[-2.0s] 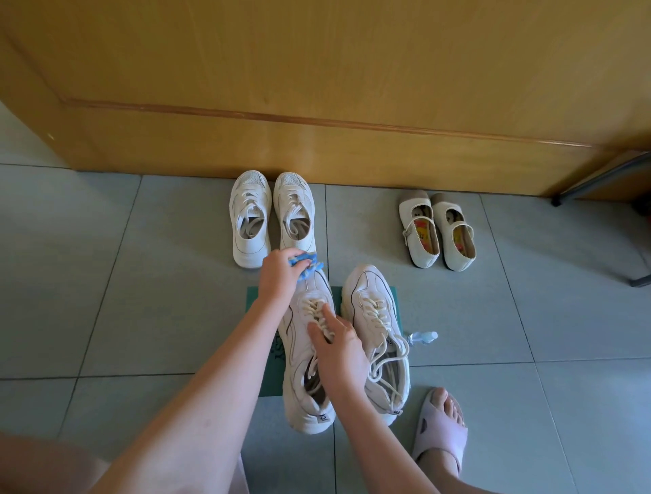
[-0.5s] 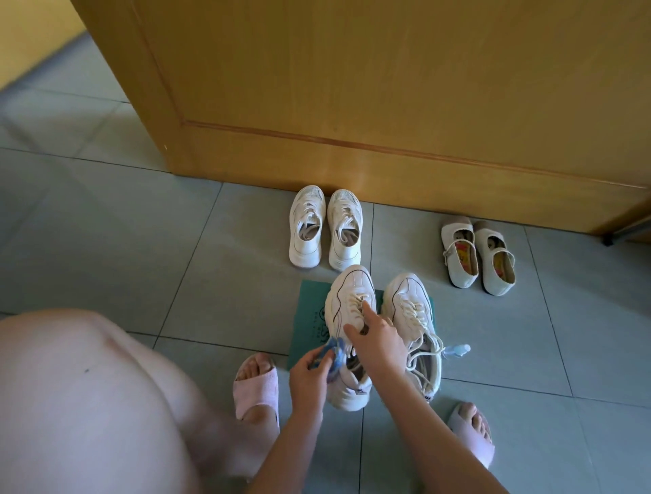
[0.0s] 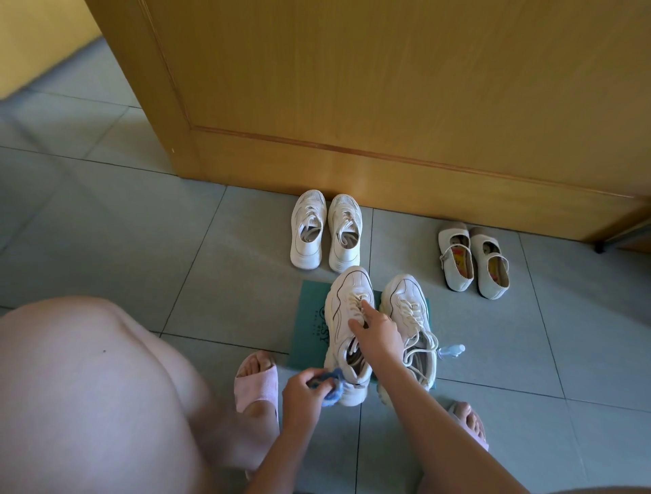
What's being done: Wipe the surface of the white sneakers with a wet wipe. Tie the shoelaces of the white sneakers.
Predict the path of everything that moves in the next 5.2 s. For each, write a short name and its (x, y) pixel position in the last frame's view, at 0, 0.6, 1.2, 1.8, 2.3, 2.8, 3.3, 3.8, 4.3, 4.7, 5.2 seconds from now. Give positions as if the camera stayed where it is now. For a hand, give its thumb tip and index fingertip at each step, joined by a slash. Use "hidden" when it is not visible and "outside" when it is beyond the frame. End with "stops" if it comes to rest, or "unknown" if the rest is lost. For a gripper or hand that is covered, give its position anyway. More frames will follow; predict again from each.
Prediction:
blue and white wet wipe: (330, 386) (319, 329) (353, 335) stops
left hand: (331, 380)/(327, 373) (317, 335)/(307, 322) (361, 341)/(353, 329) (348, 299)/(356, 297) (379, 276)/(375, 291) (387, 306)/(368, 318) (363, 285)/(374, 301) (369, 287)/(378, 303) (374, 297)/(374, 308) (369, 301)/(369, 296) (362, 298)/(366, 293)
right hand: (353, 318)/(362, 297) (361, 336)/(372, 314) (380, 344)/(380, 331) (375, 318)/(373, 326) (378, 272)/(385, 301) (392, 271)/(398, 292) (417, 249)/(421, 270) (391, 308)/(369, 297) (374, 308)/(376, 302) (374, 314)/(371, 317) (368, 303)/(359, 294)

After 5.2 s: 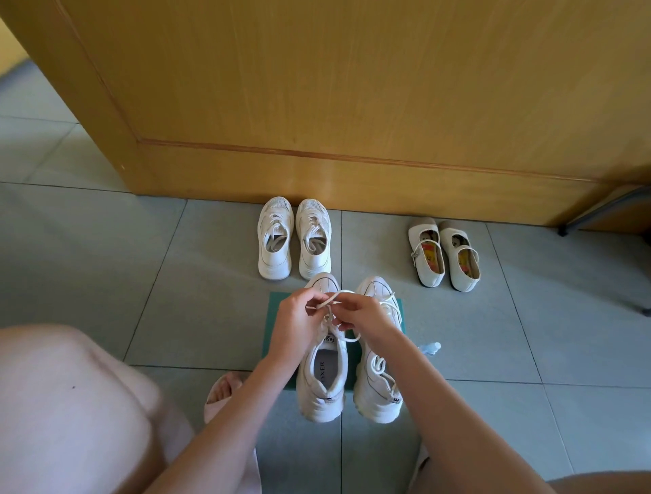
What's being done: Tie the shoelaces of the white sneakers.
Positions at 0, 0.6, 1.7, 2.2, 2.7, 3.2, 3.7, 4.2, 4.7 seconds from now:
left hand: (327, 308)/(330, 302) (331, 308)/(328, 303) (309, 302)/(312, 305) (319, 315)/(312, 306) (310, 329)/(300, 336) (316, 298)/(317, 323) (328, 303)/(333, 319) (334, 300)/(340, 316) (331, 296)/(338, 302)
right hand: (334, 312)/(323, 303) (334, 308)/(345, 311) (351, 315)/(352, 314) (339, 329)/(339, 322) (353, 320)/(350, 323) (350, 333)/(355, 333) (331, 300)/(337, 306) (334, 292)/(329, 292) (339, 298)/(342, 301)

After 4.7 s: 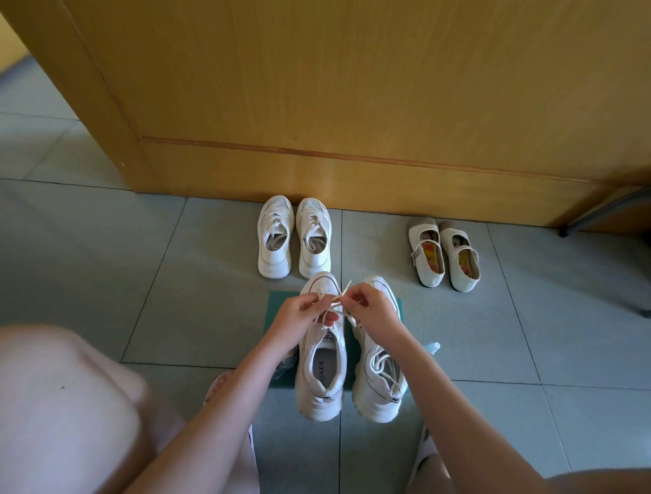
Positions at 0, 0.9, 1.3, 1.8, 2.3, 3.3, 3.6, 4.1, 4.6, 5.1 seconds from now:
left hand: (331, 295)/(338, 301) (338, 297)/(340, 311) (336, 307)/(337, 303) (324, 315)/(328, 311) (334, 314)/(333, 309) (288, 313)/(286, 317) (289, 314)/(289, 313) (302, 310)/(300, 309) (373, 332)/(386, 324) (395, 334)/(389, 331)
right hand: (339, 297)/(342, 300) (349, 292)/(344, 296) (325, 327)/(332, 327) (323, 316)/(327, 319) (337, 314)/(335, 315) (382, 317)/(376, 318) (368, 319)/(370, 322) (385, 311)/(389, 308) (390, 338)/(406, 352) (409, 317)/(406, 323)

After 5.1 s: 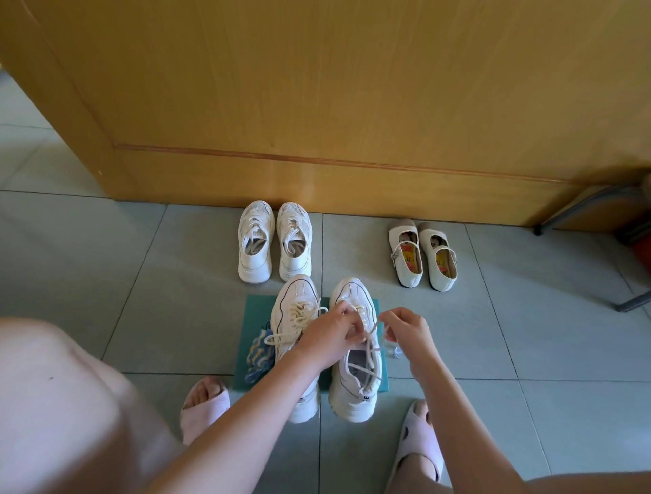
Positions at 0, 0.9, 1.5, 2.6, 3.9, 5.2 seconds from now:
left hand: (367, 334)/(361, 331) (373, 306)/(375, 319) (363, 300)/(371, 311) (361, 313)/(365, 309) (359, 312)/(361, 307) (357, 334)/(353, 313)
right hand: (380, 316)/(378, 322) (380, 285)/(389, 278) (379, 296)/(378, 320) (366, 314)/(357, 309) (396, 291)/(393, 286) (373, 332)/(375, 334)

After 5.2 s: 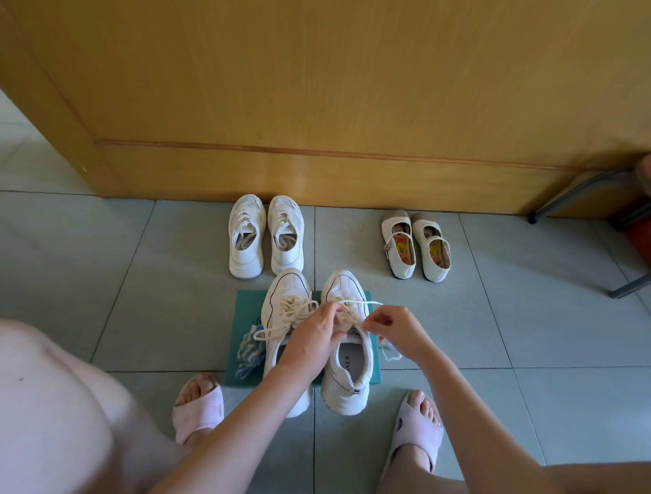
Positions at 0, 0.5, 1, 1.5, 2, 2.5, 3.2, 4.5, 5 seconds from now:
left hand: (347, 327)/(343, 306) (331, 295)/(329, 319) (350, 293)/(357, 310) (358, 301)/(360, 317) (354, 294)/(360, 304) (356, 303)/(360, 299) (352, 308)/(354, 301) (316, 311)/(320, 312) (306, 309)/(308, 319)
right hand: (364, 324)/(366, 326) (371, 329)/(380, 326) (350, 299)/(357, 302) (361, 293)/(355, 295) (362, 298)/(365, 303) (358, 316)/(360, 316) (361, 319)/(355, 312) (386, 327)/(385, 334) (393, 327)/(393, 331)

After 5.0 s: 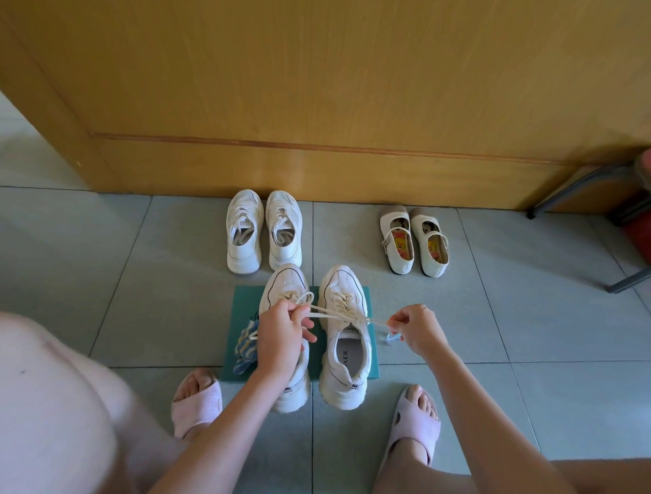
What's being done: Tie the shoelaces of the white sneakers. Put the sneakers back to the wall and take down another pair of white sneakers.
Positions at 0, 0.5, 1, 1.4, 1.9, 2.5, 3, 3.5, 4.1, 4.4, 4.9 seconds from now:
white sneaker with dark trim: (285, 336) (285, 336) (285, 336) (284, 337) (284, 335) (290, 330) (310, 226) (324, 224) (325, 230) stops
white sneaker with dark trim: (345, 337) (345, 337) (344, 337) (342, 336) (344, 334) (345, 330) (369, 239) (361, 230) stops
left hand: (303, 305)/(306, 314) (300, 307)/(301, 319) (297, 309)/(275, 297) (317, 335)/(269, 310) (302, 339)/(268, 310) (306, 335)/(271, 305) (320, 233)/(294, 209) (335, 226)/(309, 213) (343, 230)/(313, 217) (323, 197)/(306, 205) (263, 222)/(230, 213)
right hand: (391, 322)/(391, 326) (392, 323)/(391, 326) (341, 301)/(378, 288) (322, 332)/(363, 316) (339, 332)/(363, 324) (346, 329)/(363, 325) (368, 237)/(382, 237) (362, 227)/(371, 230) (350, 224)/(374, 222) (339, 198)/(361, 188) (265, 224)/(298, 214)

